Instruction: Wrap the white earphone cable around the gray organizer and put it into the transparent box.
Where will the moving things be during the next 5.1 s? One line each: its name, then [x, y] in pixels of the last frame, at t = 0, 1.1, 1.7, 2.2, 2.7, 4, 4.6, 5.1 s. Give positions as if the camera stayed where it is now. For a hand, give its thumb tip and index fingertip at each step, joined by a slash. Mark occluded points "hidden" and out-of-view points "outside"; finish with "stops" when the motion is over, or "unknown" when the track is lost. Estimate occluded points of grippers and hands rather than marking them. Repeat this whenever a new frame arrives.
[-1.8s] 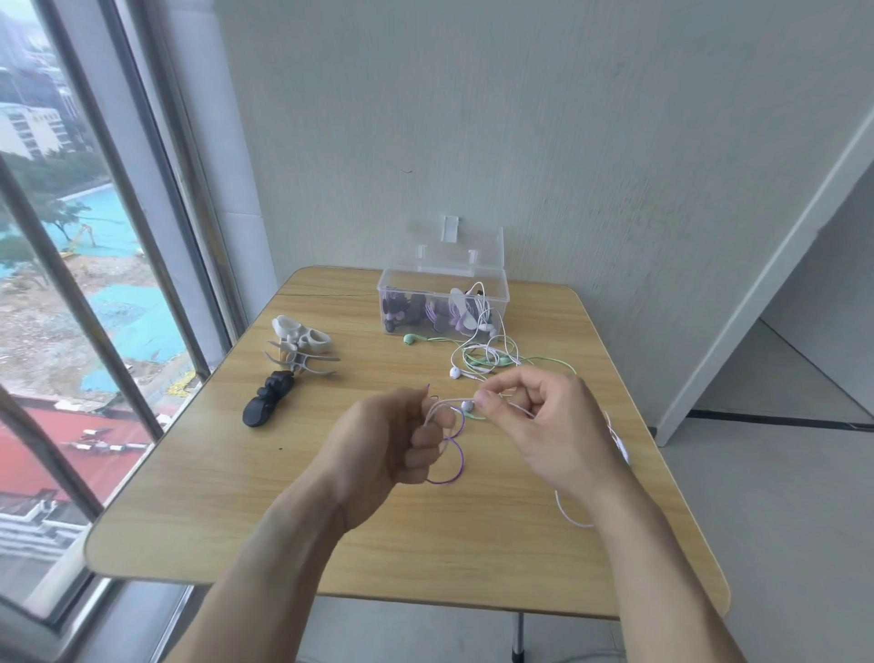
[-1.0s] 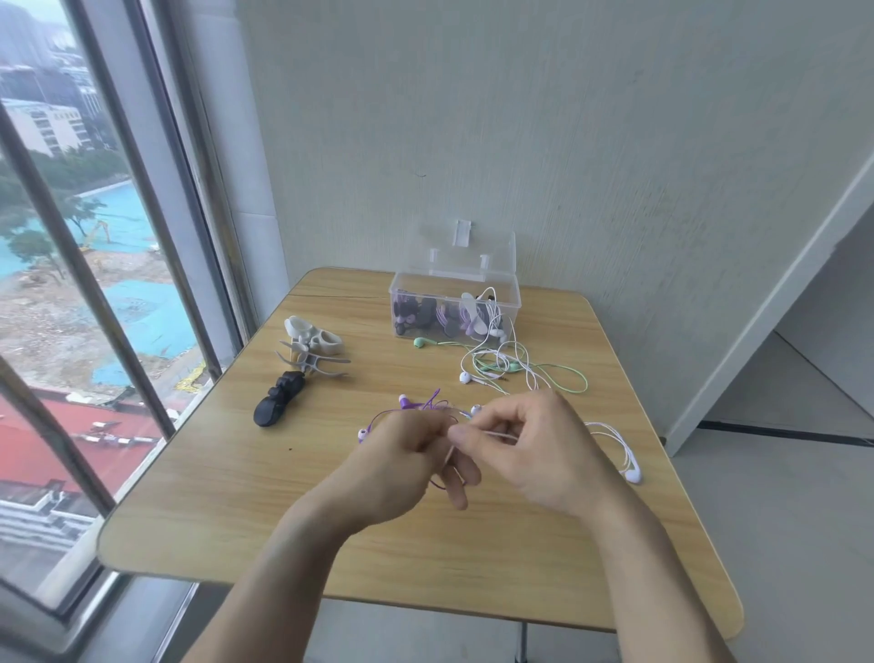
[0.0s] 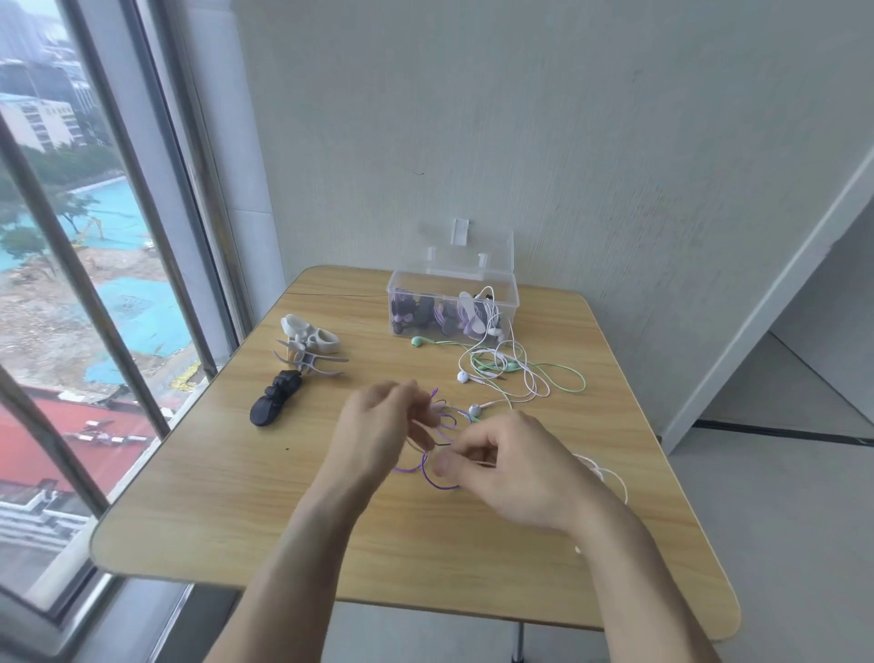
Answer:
white earphones: [437, 451] [402, 450] [403, 402] [469, 505] [466, 439] [428, 401] [425, 407] [434, 424]
left hand: [408, 380]/[432, 407] [399, 398]/[417, 424] [369, 348]/[415, 380] [448, 404]/[443, 468] [458, 377]/[413, 427] [432, 376]/[446, 368] [401, 376]/[399, 398] [438, 423]/[440, 422]
right hand: [435, 458]/[455, 490] [402, 455]/[410, 487] [446, 420]/[451, 463] [434, 457]/[452, 491] [484, 408]/[489, 447] [460, 428]/[455, 447] [508, 400]/[503, 428] [434, 470]/[448, 496]

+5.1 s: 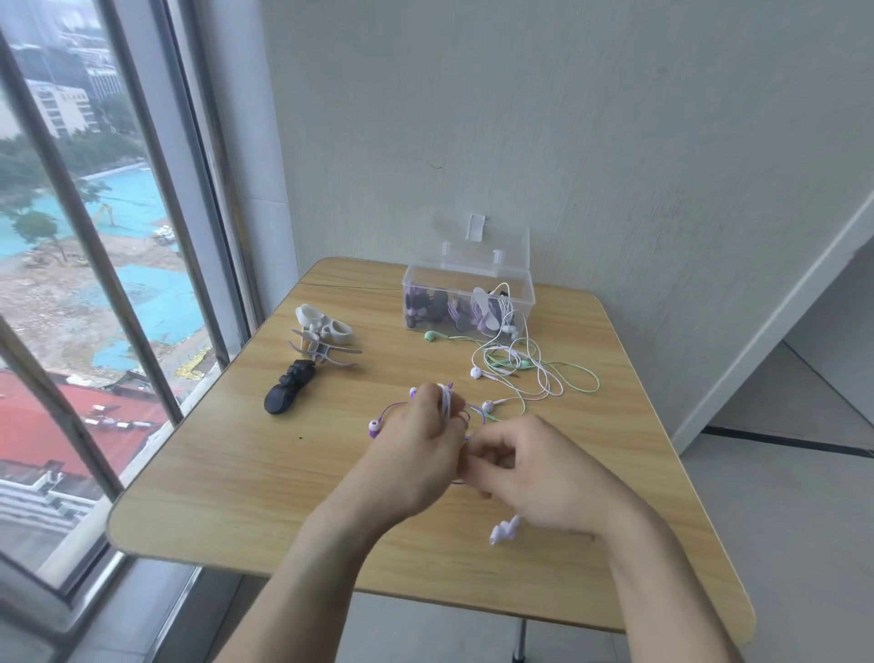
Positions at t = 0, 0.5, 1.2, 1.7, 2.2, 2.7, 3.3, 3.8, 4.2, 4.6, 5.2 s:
white earphones: [451, 417] [478, 480] [431, 397] [462, 447] [428, 438] [387, 408] [340, 373] [469, 416] [456, 426] [452, 423] [438, 421]
gray cable organizer: [324, 351] [324, 351] [324, 351] [324, 351] [324, 351] [314, 349] [413, 388] [530, 422] [509, 414] [510, 418] [494, 420]
left hand: [454, 416]/[456, 416] [483, 424]/[469, 490] [413, 358]/[445, 371] [448, 403]/[454, 450] [426, 374]/[404, 434] [319, 392]/[307, 418] [364, 371]/[359, 391] [498, 426]/[485, 445] [486, 384]/[463, 423] [485, 418]/[469, 447] [472, 411]/[466, 448]
right hand: [451, 463]/[464, 490] [475, 454]/[499, 479] [457, 429]/[442, 444] [459, 417]/[456, 418] [437, 406]/[427, 416] [347, 370]/[332, 332] [437, 398]/[403, 409] [502, 409]/[482, 447] [482, 432]/[477, 403] [478, 451]/[471, 439] [473, 442]/[473, 442]

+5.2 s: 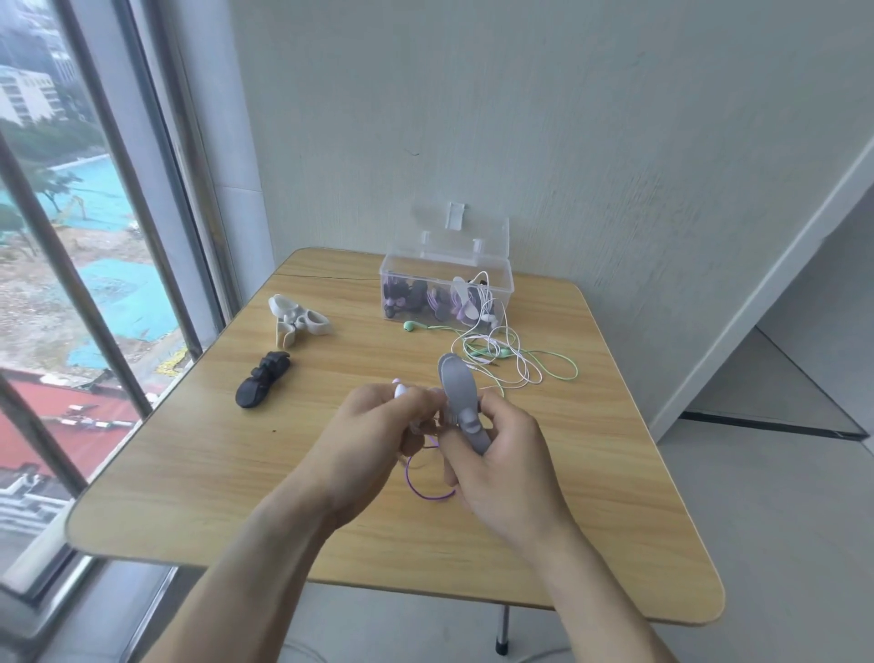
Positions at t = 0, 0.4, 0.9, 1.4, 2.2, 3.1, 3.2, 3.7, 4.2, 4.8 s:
white earphones: [410, 410] [426, 432] [433, 443] [448, 439] [479, 454] [456, 436] [456, 433] [428, 419] [425, 404] [404, 428]
gray cable organizer: [464, 407] [473, 412] [480, 419] [489, 415] [509, 430] [514, 423] [520, 419] [524, 408] [464, 445] [441, 445]
left hand: [444, 399]/[440, 437] [438, 392]/[431, 434] [428, 404]/[434, 436] [434, 393]/[461, 418] [505, 467]/[466, 480] [456, 413]/[462, 443] [464, 410]/[461, 441] [417, 396]/[418, 421] [415, 384]/[419, 409] [382, 373]/[400, 419]
right hand: [448, 431]/[447, 430] [433, 426]/[445, 431] [437, 437]/[449, 451] [451, 438]/[454, 441] [485, 457]/[484, 463] [467, 434]/[459, 434] [472, 433]/[462, 431] [518, 369]/[465, 401] [466, 399]/[439, 450] [448, 397]/[421, 460]

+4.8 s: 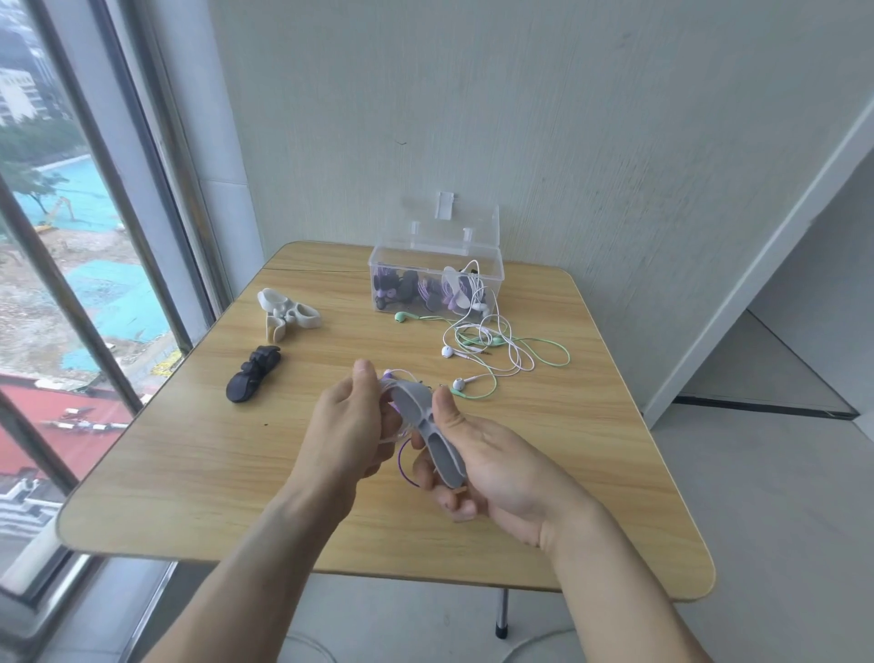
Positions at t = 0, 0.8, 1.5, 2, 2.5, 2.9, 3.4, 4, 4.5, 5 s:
white earphones: [395, 417] [370, 420] [418, 432] [434, 475] [407, 410] [402, 413] [412, 425] [427, 426] [436, 387] [442, 387]
gray cable organizer: [427, 431] [403, 417] [426, 423] [435, 428] [405, 376] [396, 371] [411, 383] [453, 391] [458, 407] [464, 388]
left hand: [371, 363]/[390, 408] [369, 385]/[384, 405] [417, 395]/[425, 418] [421, 371]/[429, 426] [365, 343]/[417, 378] [353, 353]/[419, 369] [368, 365]/[438, 381] [422, 373]/[444, 397] [450, 385]/[445, 382] [452, 394]/[457, 397]
right hand: [437, 384]/[412, 447] [415, 388]/[431, 462] [435, 373]/[420, 410] [438, 382]/[451, 445] [441, 396]/[432, 390] [414, 403]/[438, 404] [447, 409]/[458, 400] [456, 406]/[466, 399] [461, 401]/[457, 371] [467, 390]/[457, 381]

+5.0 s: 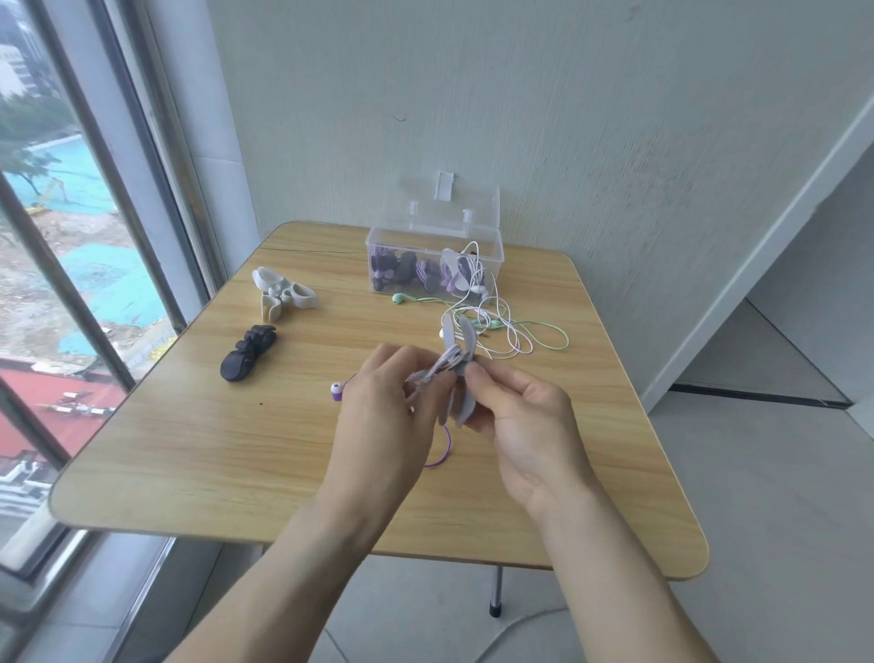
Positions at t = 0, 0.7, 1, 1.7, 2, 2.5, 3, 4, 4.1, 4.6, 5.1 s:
white earphones: [440, 366] [437, 393] [431, 393] [410, 366] [415, 379] [415, 352] [427, 352] [408, 385] [411, 392] [431, 375] [456, 412]
gray cable organizer: [462, 368] [465, 383] [464, 407] [430, 375] [433, 390] [429, 353] [442, 373] [423, 371] [422, 373] [445, 361] [467, 397]
left hand: [450, 373]/[455, 376] [461, 430]/[442, 411] [445, 411]/[445, 415] [428, 377]/[411, 378] [430, 392]/[422, 392] [428, 354]/[428, 336] [433, 349]/[434, 328] [398, 364]/[411, 368] [397, 367]/[401, 375] [421, 362]/[428, 400] [423, 429]/[432, 446]
right hand: [465, 370]/[455, 361] [473, 383]/[454, 368] [461, 433]/[447, 359] [435, 387]/[435, 369] [438, 400]/[431, 381] [440, 363]/[438, 349] [425, 369]/[425, 365] [427, 382]/[447, 381] [427, 387]/[442, 387] [450, 366]/[464, 367] [460, 397]/[455, 380]

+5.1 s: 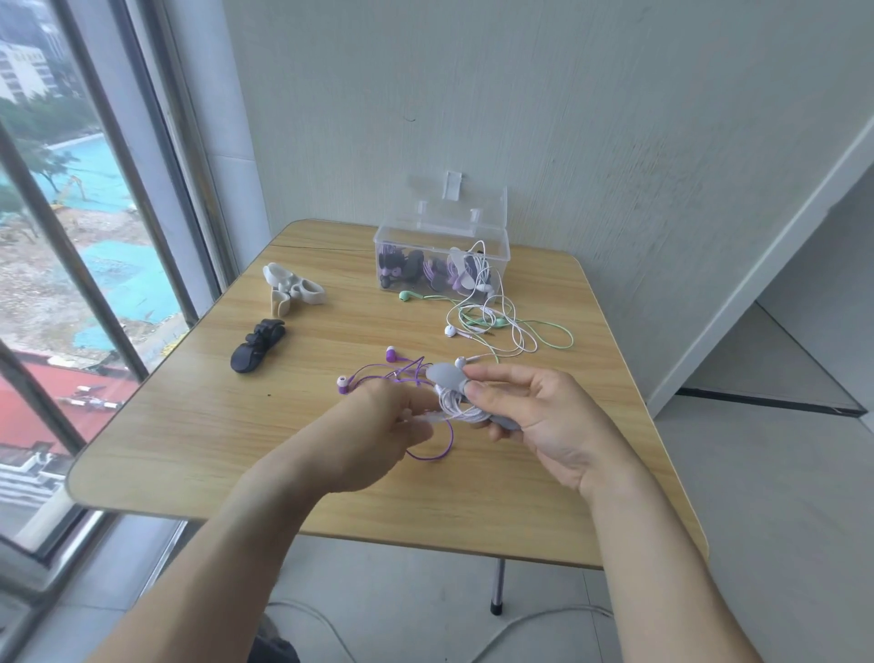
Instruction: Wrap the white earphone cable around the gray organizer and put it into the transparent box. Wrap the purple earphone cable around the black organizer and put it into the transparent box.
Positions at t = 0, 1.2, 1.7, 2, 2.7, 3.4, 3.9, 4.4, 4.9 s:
white earphones: [457, 406] [454, 427] [452, 406] [440, 389] [443, 231] [407, 250] [416, 250] stops
gray cable organizer: [468, 391] [455, 414] [450, 398] [442, 382] [451, 232] [416, 254] [423, 258] stops
purple earphones: [407, 383] [407, 383] [407, 383] [407, 383] [407, 383] [407, 383] [407, 383] [400, 405] [424, 354]
left hand: [426, 422]/[434, 439] [436, 419]/[442, 384] [429, 402]/[463, 376] [418, 371]/[426, 353] [366, 334]/[378, 333] [365, 326]/[358, 340] [361, 352]/[373, 322] [380, 385]/[372, 384] [382, 335]/[379, 347]
right hand: [462, 391]/[457, 375] [467, 421]/[435, 410] [455, 398]/[443, 376] [445, 382]/[435, 346] [448, 220]/[448, 221] [409, 245]/[442, 245] [458, 283]/[453, 290] [407, 416]/[424, 395] [470, 337]/[464, 345]

